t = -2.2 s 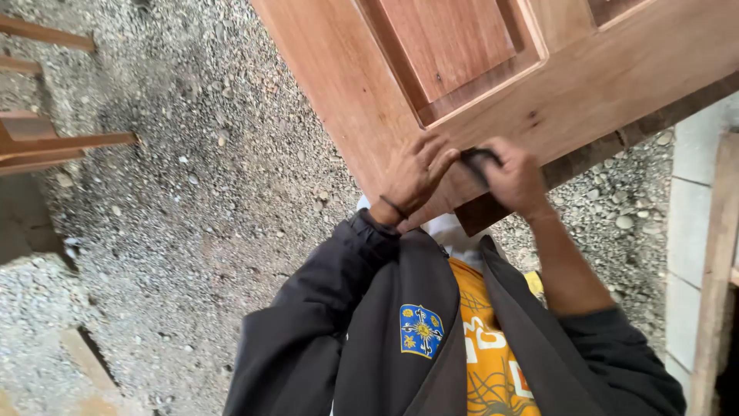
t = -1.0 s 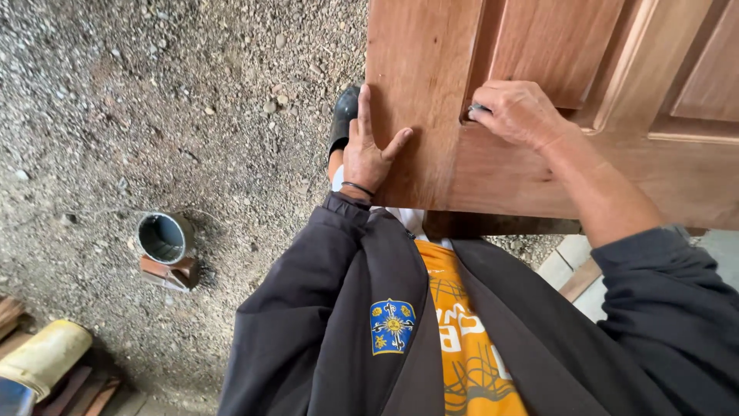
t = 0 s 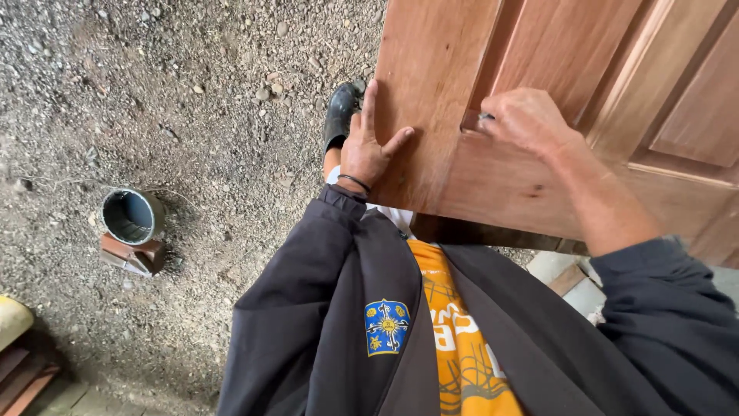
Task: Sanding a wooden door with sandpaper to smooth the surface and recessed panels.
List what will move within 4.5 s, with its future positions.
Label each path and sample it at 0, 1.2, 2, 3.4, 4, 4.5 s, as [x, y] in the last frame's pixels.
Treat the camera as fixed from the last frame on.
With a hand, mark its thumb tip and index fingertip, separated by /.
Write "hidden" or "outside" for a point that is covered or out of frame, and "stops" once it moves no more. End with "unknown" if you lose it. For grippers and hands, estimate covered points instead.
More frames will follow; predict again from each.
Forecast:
folded dark gray sandpaper: [486, 117] [472, 120] [470, 120] [595, 110] [546, 127] [464, 175]
left hand: [412, 132]/[370, 83] [410, 130]/[369, 84] [413, 133]/[371, 85] [416, 129]/[377, 80] [415, 130]/[375, 82] [394, 120]/[373, 84]
right hand: [487, 126]/[497, 123] [473, 120]/[486, 124] [468, 125]/[480, 125] [599, 87]/[601, 95] [548, 103]/[549, 99] [464, 150]/[470, 154]

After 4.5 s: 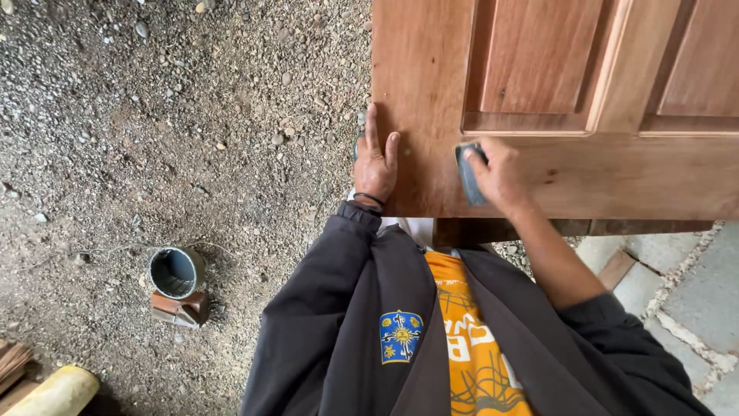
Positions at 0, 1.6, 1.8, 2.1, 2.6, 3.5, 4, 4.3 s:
folded dark gray sandpaper: [472, 173] [689, 174] [490, 196] [471, 106] [447, 116] [416, 172] [392, 179] [388, 163]
left hand: [395, 135]/[370, 107] [439, 153]/[418, 112] [409, 147]/[378, 113] [389, 146]/[372, 127] [374, 158]/[371, 129] [373, 187]/[374, 166] [358, 173]/[379, 174] [352, 173]/[377, 175]
right hand: [467, 149]/[474, 152] [673, 166]/[687, 147] [480, 207]/[469, 185] [450, 133]/[438, 106] [428, 135]/[418, 113] [398, 184]/[385, 165] [376, 196]/[363, 177] [371, 181]/[359, 163]

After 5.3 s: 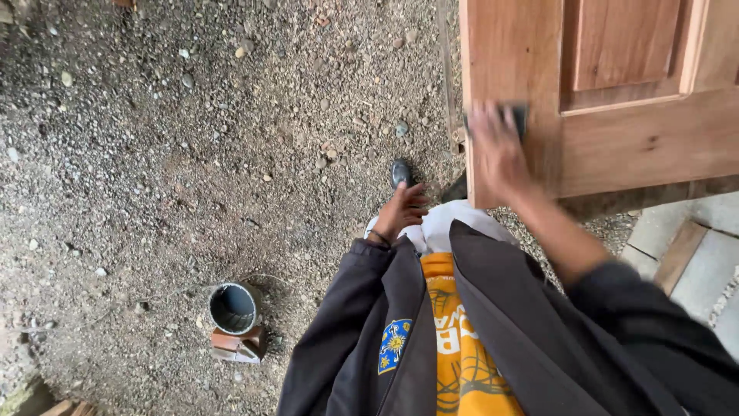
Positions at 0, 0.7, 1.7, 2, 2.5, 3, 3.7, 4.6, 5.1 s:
folded dark gray sandpaper: [498, 124] [507, 137] outside outside outside outside outside outside [574, 75]
left hand: [401, 183]/[423, 186] [328, 191]/[339, 198] outside/[354, 16] outside outside outside outside outside outside
right hand: [488, 129]/[471, 106] [488, 145]/[478, 121] outside outside outside outside outside outside [593, 60]/[576, 90]

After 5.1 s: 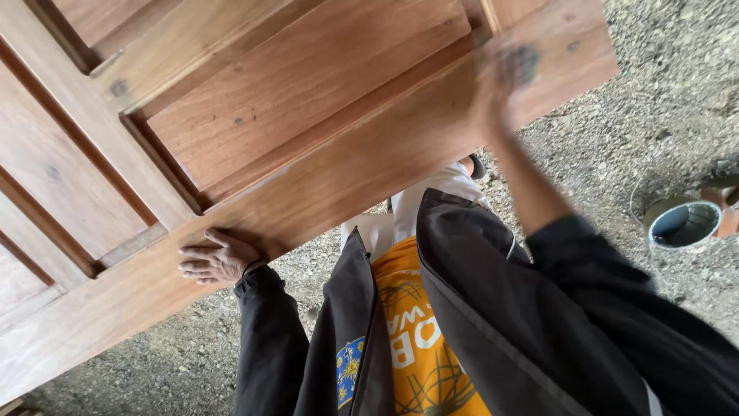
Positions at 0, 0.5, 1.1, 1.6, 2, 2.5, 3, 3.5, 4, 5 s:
folded dark gray sandpaper: [514, 67] [481, 80] [437, 134] [481, 90] [430, 92] [284, 203] [241, 226] [247, 233] [300, 206] [205, 243]
left hand: [207, 207]/[177, 225] [202, 226]/[176, 245] [206, 235]/[181, 254] [191, 244]/[166, 262] [196, 255]/[159, 256] [146, 288]/[115, 292] [135, 295]/[105, 304] [141, 291]/[109, 304] stops
right hand: [501, 59]/[522, 54] [475, 77]/[484, 71] [418, 133]/[421, 119] [469, 100]/[467, 83] [411, 97]/[411, 86] [289, 219]/[263, 214] [246, 238]/[225, 233] [247, 244]/[228, 240] [304, 216]/[279, 211] [212, 256]/[192, 255]

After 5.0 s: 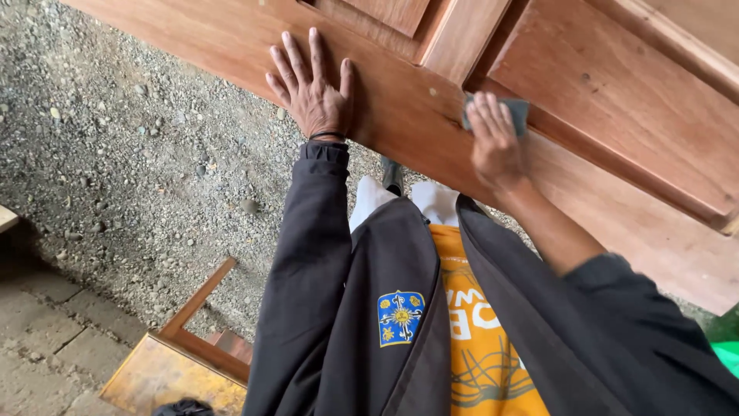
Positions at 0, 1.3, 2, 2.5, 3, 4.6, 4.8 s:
folded dark gray sandpaper: [497, 114] [460, 123] [440, 122] [589, 217] [496, 165] [650, 260] [570, 209]
left hand: [347, 65]/[310, 34] [350, 61]/[312, 31] [346, 58]/[311, 28] [342, 57]/[309, 27] [323, 55]/[285, 33] [315, 53]/[276, 38] [450, 115]/[441, 83]
right hand: [477, 128]/[462, 105] [451, 144]/[430, 123] [434, 143]/[412, 124] [568, 227]/[562, 206] [481, 200]/[462, 165] [617, 256]/[624, 242] [556, 222]/[557, 204]

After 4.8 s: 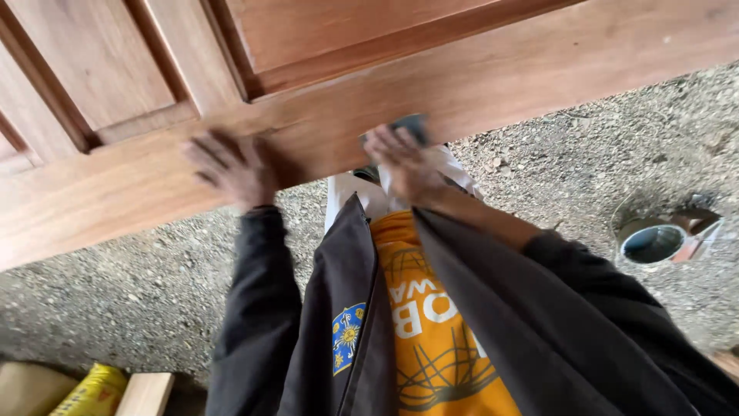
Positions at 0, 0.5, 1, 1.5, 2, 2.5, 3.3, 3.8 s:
folded dark gray sandpaper: [397, 135] [474, 119] [588, 63] [612, 24] [666, 18] [703, 7] [475, 45] [446, 55]
left hand: [249, 143]/[210, 133] [338, 147]/[302, 120] [389, 126]/[359, 89] [305, 128]/[253, 110] [306, 127]/[254, 110] [477, 91]/[462, 42] [313, 119]/[283, 96] [244, 129]/[193, 119]
right hand: [397, 156]/[381, 142] [466, 135]/[448, 120] [551, 61]/[561, 53] [584, 14]/[602, 6] [641, 8]/[640, 7] [631, 21]/outside [444, 62]/[438, 54] [451, 57]/[432, 49]

